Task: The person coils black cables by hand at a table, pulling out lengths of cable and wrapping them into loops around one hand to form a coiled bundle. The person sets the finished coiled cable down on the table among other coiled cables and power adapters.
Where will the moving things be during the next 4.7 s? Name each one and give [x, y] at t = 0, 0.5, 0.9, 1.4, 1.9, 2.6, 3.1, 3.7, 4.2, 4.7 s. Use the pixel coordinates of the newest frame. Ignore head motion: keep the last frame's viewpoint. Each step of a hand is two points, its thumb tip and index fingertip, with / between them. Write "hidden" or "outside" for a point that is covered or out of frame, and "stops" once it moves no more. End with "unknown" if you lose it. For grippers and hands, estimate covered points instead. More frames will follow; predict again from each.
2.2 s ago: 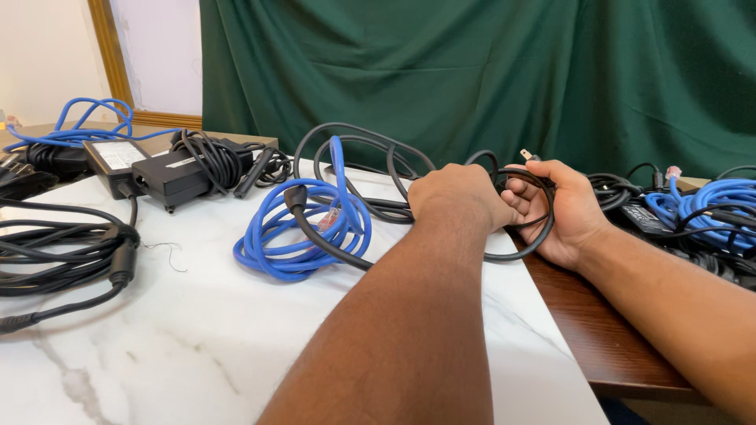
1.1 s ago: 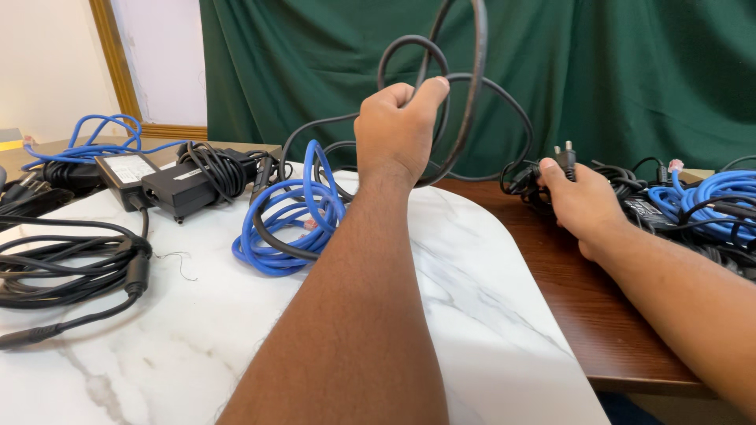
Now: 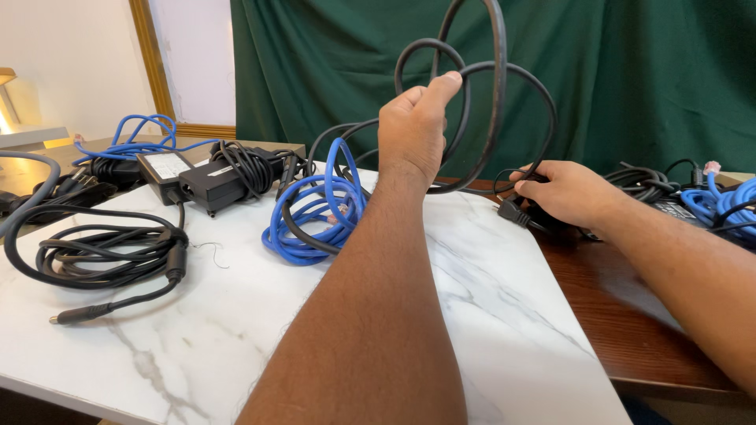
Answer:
thick black HDMI cable: [461, 112] [513, 210] [525, 210] [444, 160] [416, 158] [442, 180] [454, 188] [504, 222] [497, 217] [478, 212]
thin black power cord with plug: [537, 213] [547, 215] [555, 222] [550, 216] [553, 215] hidden hidden hidden hidden [655, 210]
left hand: [452, 77]/[436, 118] [523, 185]/[518, 127] [501, 199]/[517, 176] [410, 122]/[406, 134] [375, 100]/[374, 115] [430, 140]/[426, 148] [444, 162]/[437, 164] [489, 243]/[485, 229] [479, 213]/[465, 203] [469, 125]/[461, 142]
right hand: [520, 192]/[519, 186] [537, 173]/[522, 167] [540, 174]/[517, 178] [589, 144]/[561, 170] [578, 159]/[565, 169] [522, 167]/[533, 177] [547, 169]/[555, 170] [538, 152]/[518, 152] [590, 135]/[585, 145] [549, 149]/[533, 152]

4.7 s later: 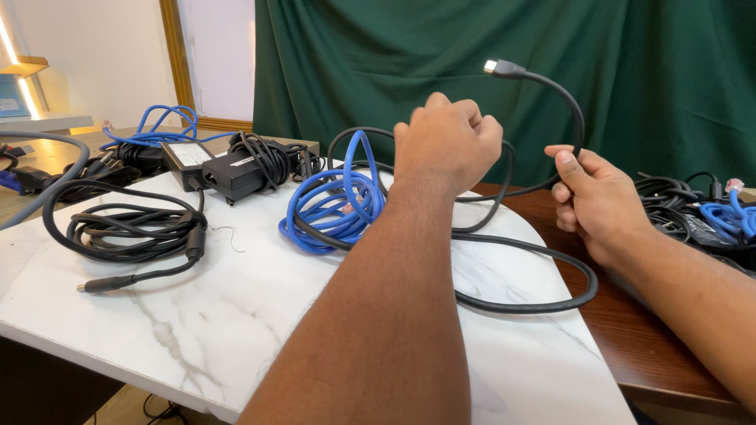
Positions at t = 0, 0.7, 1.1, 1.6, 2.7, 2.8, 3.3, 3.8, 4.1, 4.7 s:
thick black HDMI cable: [490, 213] [461, 223] [411, 203] [501, 219] [523, 237] [517, 227] [504, 229] [516, 245] [523, 246] [504, 222]
left hand: [485, 127]/[477, 144] [388, 113]/[388, 142] [556, 173]/[568, 126] [525, 176]/[503, 176] [529, 240]/[505, 192] [533, 208]/[497, 187] [503, 209]/[490, 181] [540, 231]/[530, 237] [541, 223]/[531, 231] [511, 159]/[503, 161]
right hand: [564, 155]/[547, 157] [558, 168]/[560, 154] [553, 149]/[539, 172] [553, 165]/[549, 187] [555, 162]/[531, 169] [564, 158]/[539, 164] [588, 125]/[622, 144] [579, 119]/[552, 112] [528, 151]/[513, 157] [502, 168]/[524, 205]

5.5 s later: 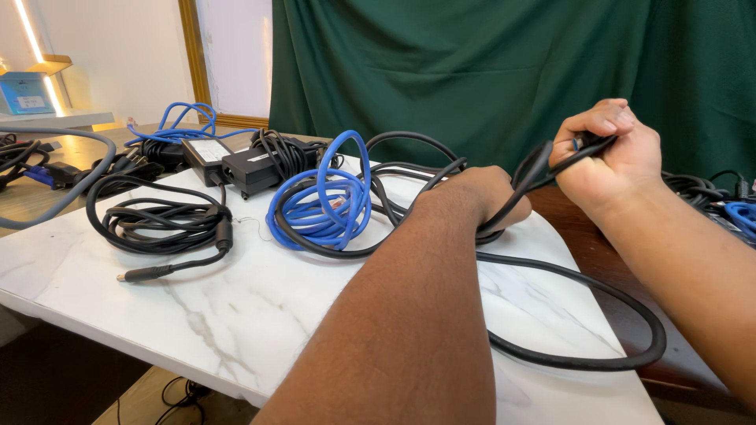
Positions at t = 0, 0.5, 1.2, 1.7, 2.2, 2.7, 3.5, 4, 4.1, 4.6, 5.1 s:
thick black HDMI cable: [520, 201] [508, 227] [503, 204] [510, 193] [502, 204] [521, 189] [521, 217] [516, 219] [521, 207] [548, 162] [564, 175]
left hand: [501, 209]/[506, 215] [546, 223]/[532, 233] [552, 148]/[524, 210] [525, 103]/[496, 158] [500, 131]/[483, 159] [478, 186]/[449, 191] [507, 163]/[511, 140] [549, 88]/[558, 141] [539, 92]/[547, 137] [525, 198]/[534, 196] [521, 204]/[540, 204]
right hand: [611, 103]/[621, 104] [529, 140]/[513, 171] [496, 175]/[497, 201] [504, 140]/[514, 209] [498, 147]/[546, 193] [648, 48]/[682, 77] [521, 129]/[530, 161] [548, 94]/[571, 155] [577, 76]/[595, 133] [604, 70]/[638, 112] [605, 105]/[583, 133]

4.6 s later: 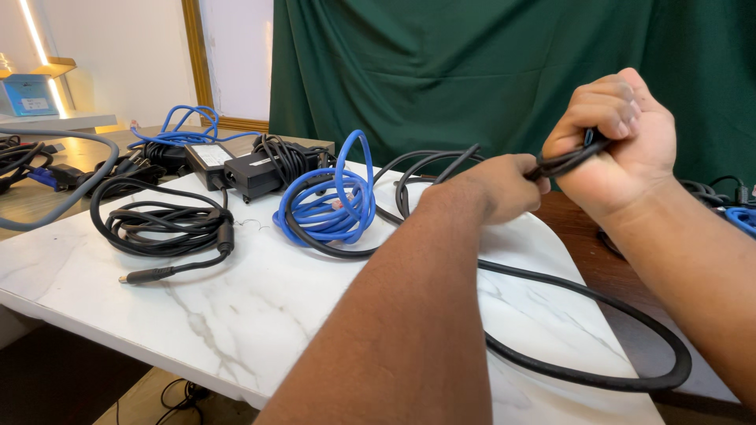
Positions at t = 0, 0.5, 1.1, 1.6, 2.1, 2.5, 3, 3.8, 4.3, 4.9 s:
thick black HDMI cable: [555, 165] [570, 178] [535, 206] [535, 213] [541, 207] [544, 207] [546, 216] [538, 223] [563, 163] [561, 159]
left hand: [531, 201]/[541, 199] [527, 206]/[546, 207] [505, 218]/[506, 208] [513, 203]/[504, 178] [516, 175]/[509, 154] [528, 169]/[511, 165] [531, 172]/[516, 176] [521, 189]/[500, 188] [514, 215]/[500, 237] [521, 237]/[509, 247]
right hand: [613, 74]/[647, 116] [613, 109]/[590, 137] [523, 149]/[527, 175] [518, 158]/[504, 188] [511, 138]/[526, 182] [534, 123]/[545, 189] [519, 153]/[563, 200] [542, 162]/[619, 193] [599, 84]/[624, 99] [581, 99]/[564, 121]

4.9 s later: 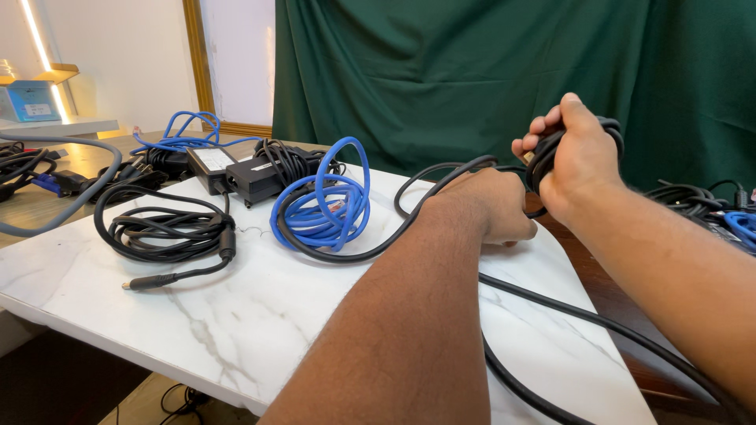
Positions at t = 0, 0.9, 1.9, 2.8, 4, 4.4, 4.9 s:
thick black HDMI cable: [555, 159] [523, 231] [552, 208] [510, 240] [519, 218] [532, 223] [527, 216]
left hand: [516, 238]/[505, 247] [538, 144]/[491, 176] [497, 211]/[496, 220] [503, 188]/[487, 200] [528, 164]/[535, 183] [516, 152]/[524, 161] [536, 158]/[541, 174]
right hand: [574, 99]/[558, 121] [542, 119]/[562, 193] [526, 153]/[539, 182] [528, 195]/[561, 211] [554, 158]/[583, 180] [555, 156]/[595, 177] [560, 153]/[624, 182]

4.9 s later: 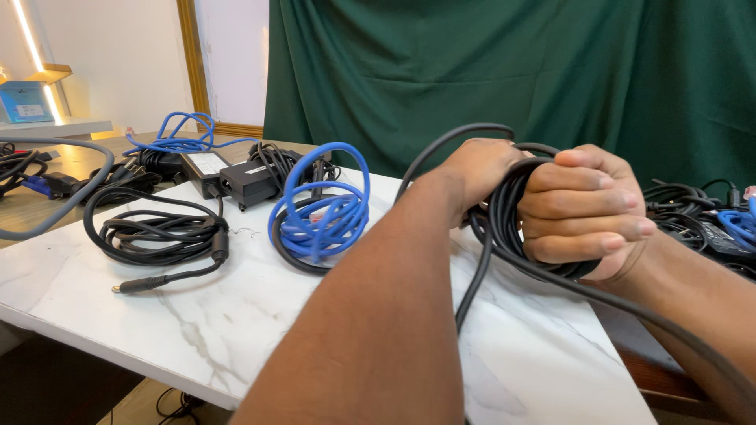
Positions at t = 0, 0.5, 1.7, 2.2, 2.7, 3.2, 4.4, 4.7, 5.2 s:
thick black HDMI cable: [526, 218] [571, 158] [538, 195] [521, 211] [513, 235] [519, 210] [529, 232] [538, 225] [519, 219]
left hand: [534, 160]/[540, 176] [567, 250]/[526, 254] [507, 202]/[502, 212] [502, 137]/[490, 162] [506, 129]/[504, 177] [452, 149]/[458, 190] [557, 128]/[542, 180] [532, 147]/[534, 186] [495, 152]/[493, 193]
right hand: [559, 155]/[623, 184] [622, 92]/[640, 105] [511, 174]/[511, 200] [491, 162]/[519, 216] [530, 171]/[570, 199] [572, 145]/[621, 175] [575, 178]/[621, 193] [574, 167]/[628, 186] [524, 181]/[528, 195]

